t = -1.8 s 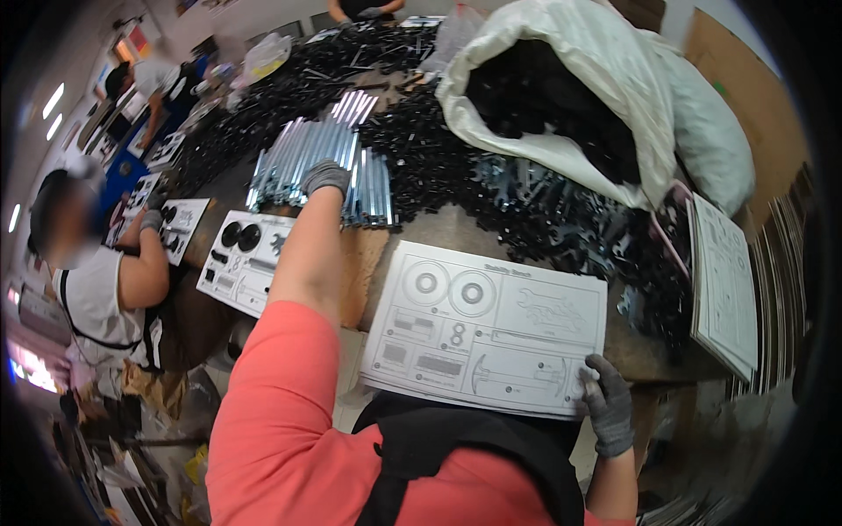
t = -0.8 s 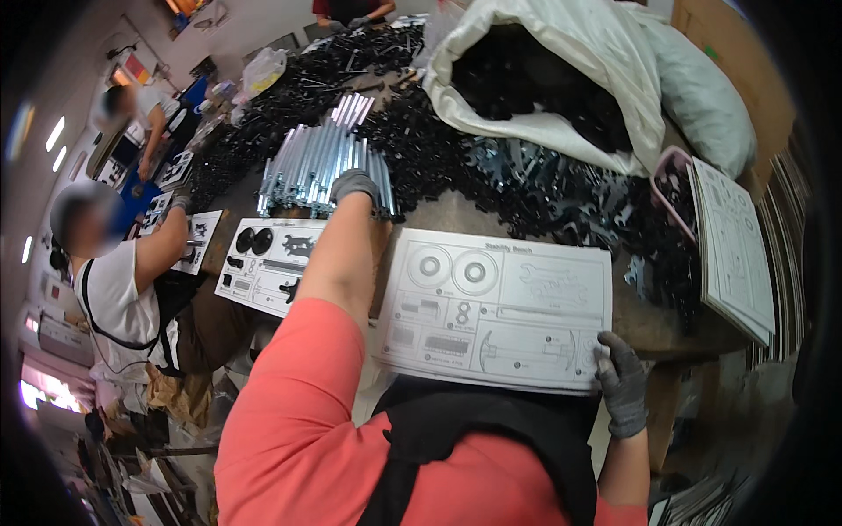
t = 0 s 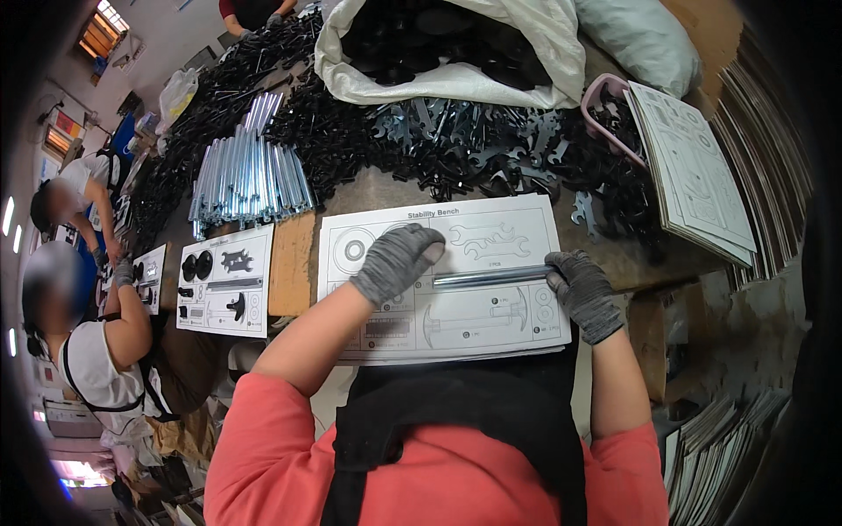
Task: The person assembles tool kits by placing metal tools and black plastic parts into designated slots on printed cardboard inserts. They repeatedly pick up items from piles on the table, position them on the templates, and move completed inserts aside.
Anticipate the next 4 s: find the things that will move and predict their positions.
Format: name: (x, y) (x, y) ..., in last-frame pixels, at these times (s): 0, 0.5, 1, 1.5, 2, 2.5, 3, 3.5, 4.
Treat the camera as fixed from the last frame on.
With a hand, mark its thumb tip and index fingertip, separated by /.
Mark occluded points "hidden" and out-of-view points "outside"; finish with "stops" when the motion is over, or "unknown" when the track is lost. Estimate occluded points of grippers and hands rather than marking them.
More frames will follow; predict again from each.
flat metal wrench: hidden hidden hidden hidden (483, 192) (481, 231) stops
flat metal wrench: hidden hidden hidden (555, 152) (494, 259) (493, 246) stops
left hand: (445, 250)/(439, 241) (433, 253)/(434, 235) (487, 177)/(476, 157) (486, 166)/(478, 153) (477, 195)/(474, 181) (456, 240)/(464, 224) (453, 244)/(462, 224) stops
right hand: (549, 278)/(550, 258) (565, 244)/(565, 224) (529, 150)/(549, 147) (549, 154)/(550, 133) (516, 250)/(530, 238) (516, 251)/(524, 233) (554, 206)/(552, 190) (560, 204)/(562, 191) (517, 311)/(516, 286)

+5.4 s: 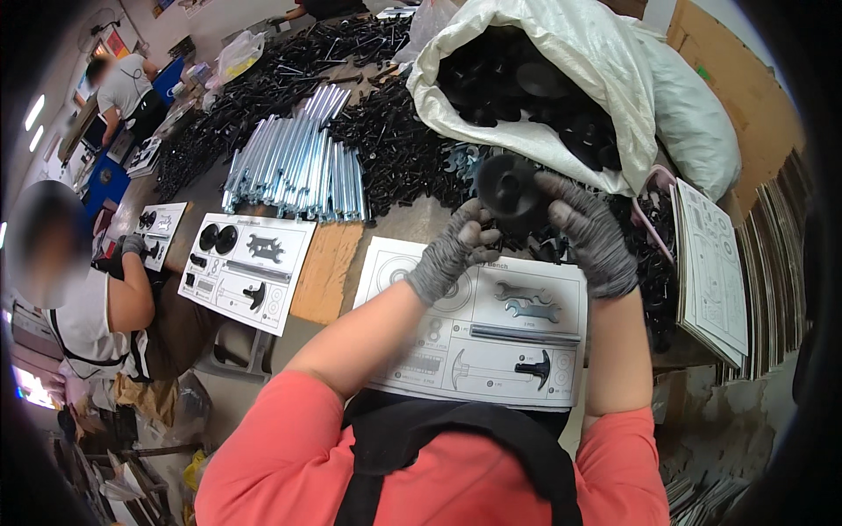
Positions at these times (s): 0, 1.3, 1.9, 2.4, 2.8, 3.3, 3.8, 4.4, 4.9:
black plastic disc: (505, 185) (401, 280) stops
black plastic disc: (522, 210) (451, 288) stops
left hand: (473, 221)/(489, 204) (397, 283)/(381, 234) (376, 238)/(362, 213) (412, 149)/(406, 130) (405, 157)/(398, 141) (399, 160)/(398, 149) (432, 184)/(439, 170) (371, 220)/(367, 211) (366, 319)/(361, 317)
right hand: (552, 209)/(536, 183) (470, 283)/(468, 257) (504, 266)/(508, 261) (504, 274)/(508, 268) (505, 264)/(505, 266) (446, 249)/(439, 238) (448, 211)/(455, 193) (445, 264)/(443, 250) (435, 343)/(433, 331)

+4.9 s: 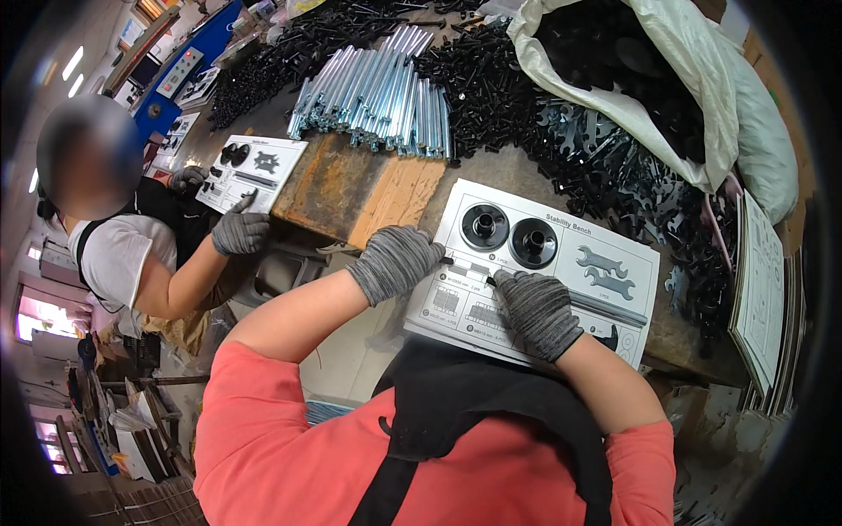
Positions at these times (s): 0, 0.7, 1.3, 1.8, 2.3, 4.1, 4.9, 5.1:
long black bolt: (445, 260) (449, 256) (454, 252) (471, 268) (463, 265) stops
long black bolt: (492, 281) (485, 283) (479, 283) (471, 276) (462, 273) stops
left hand: (437, 262)/(430, 260) (434, 268)/(430, 264) (443, 262)/(451, 247) (454, 271)/(464, 257) (459, 260)/(459, 230) (432, 295)/(446, 291) (444, 314)/(441, 284) (432, 305)/(423, 260)
right hand: (504, 298)/(504, 287) (494, 290)/(497, 288) (501, 305)/(503, 292) (486, 289)/(489, 264) (512, 266)/(507, 244) (473, 324)/(468, 307) (465, 304)/(460, 292) (446, 296)/(440, 285)

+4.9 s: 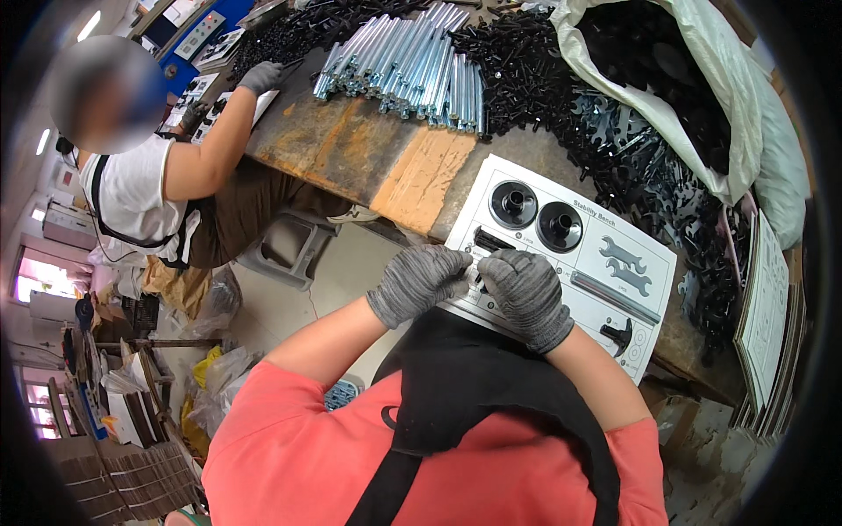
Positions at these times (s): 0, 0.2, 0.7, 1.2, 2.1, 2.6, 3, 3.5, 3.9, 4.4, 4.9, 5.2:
printed cardboard insert: (555, 267) (555, 267) (555, 267) (555, 267) (555, 267) (551, 272) (551, 269) (537, 264) (455, 227) (383, 191) (344, 174) (338, 165)
bunch of short black bolts: (474, 272) (464, 275) (475, 278) (473, 280) (261, 165) stops
left hand: (464, 289)/(465, 258) (453, 279)/(448, 231) (463, 296)/(478, 254) (459, 298)/(474, 260) (419, 244)/(441, 231) (462, 299)/(477, 258) (436, 275)/(433, 245) (408, 253)/(412, 238) (336, 232)/(359, 214) (340, 221)/(356, 205) (298, 198)/(310, 187) (289, 190)/(298, 186)
right hand: (488, 281)/(485, 267) (470, 270)/(466, 259) (485, 302)/(500, 292) (482, 298)/(493, 288) (551, 324)/(552, 305) (658, 341)/(663, 322) (652, 341)/(660, 311) (641, 339)/(644, 302) (576, 301)/(572, 263) (504, 258)/(493, 221) (581, 257)/(579, 217) (629, 284)/(632, 247)

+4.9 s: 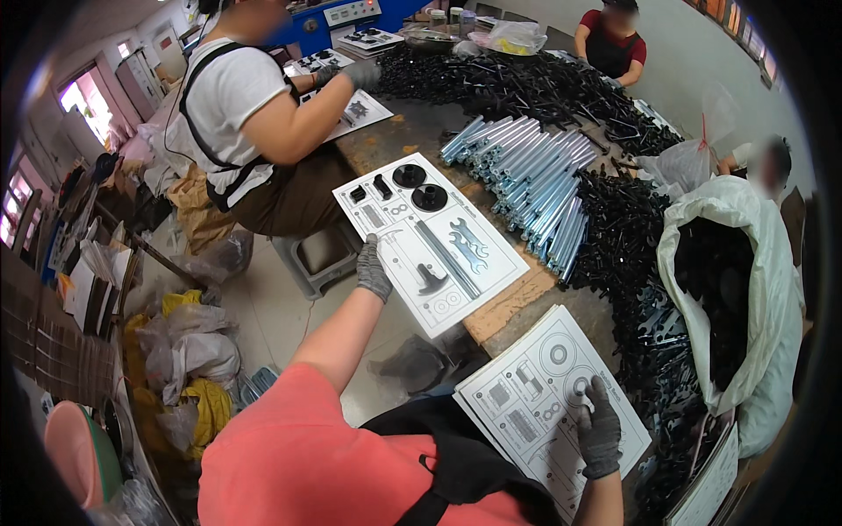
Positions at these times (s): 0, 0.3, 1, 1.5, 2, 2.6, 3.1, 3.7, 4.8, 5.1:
printed cardboard insert: (425, 238) (419, 223) (415, 214) stops
silver metal rod: hidden hidden hidden (567, 173) (596, 458) (588, 454) stops
flat metal wrench: hidden hidden hidden hidden hidden hidden hidden (668, 470) (606, 441) (606, 441)
left hand: (373, 232)/(386, 228) (364, 217)/(372, 217) (546, 197)/(530, 172) (560, 193)/(545, 186) (569, 437)/(574, 421) (577, 422)/(586, 408) (658, 405)/(670, 389) (669, 398)/(670, 386) (587, 405)/(600, 405) (586, 405)/(599, 404)
right hand: (582, 412)/(597, 380) (605, 445)/(622, 418) (594, 485)/(607, 469) (593, 505)/(605, 493) (601, 487)/(617, 475) (622, 479)/(633, 470) (625, 462)/(647, 453) (648, 465)/(659, 456) (600, 447)/(612, 439) (600, 448)/(609, 447)

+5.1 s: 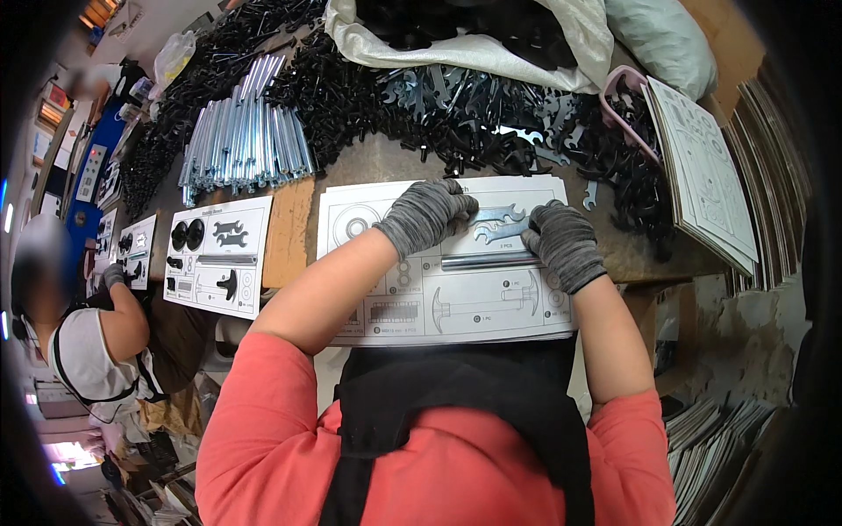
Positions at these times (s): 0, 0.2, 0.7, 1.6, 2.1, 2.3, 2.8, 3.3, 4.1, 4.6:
black plastic disc: hidden hidden hidden hidden hidden hidden hidden (508, 42) (359, 227) (358, 226)
black plastic disc: hidden hidden hidden hidden hidden hidden hidden (525, 56) (414, 221) (414, 223)
left hand: (459, 222)/(472, 207) (459, 220)/(471, 207) (453, 224)/(471, 208) (462, 223)/(473, 202) (466, 219)/(474, 200) (462, 219)/(474, 198) (464, 219)/(474, 202) (464, 209)/(464, 180) (352, 237)/(349, 205) (362, 187)/(353, 159)
right hand: (526, 234)/(538, 223) (525, 236)/(539, 227) (572, 198)/(575, 184) (527, 290)/(534, 266) (538, 228)/(541, 203) (537, 111)/(535, 91) (551, 47)/(548, 40) (531, 52)/(527, 37) (422, 219)/(422, 202) (471, 159)/(472, 142)

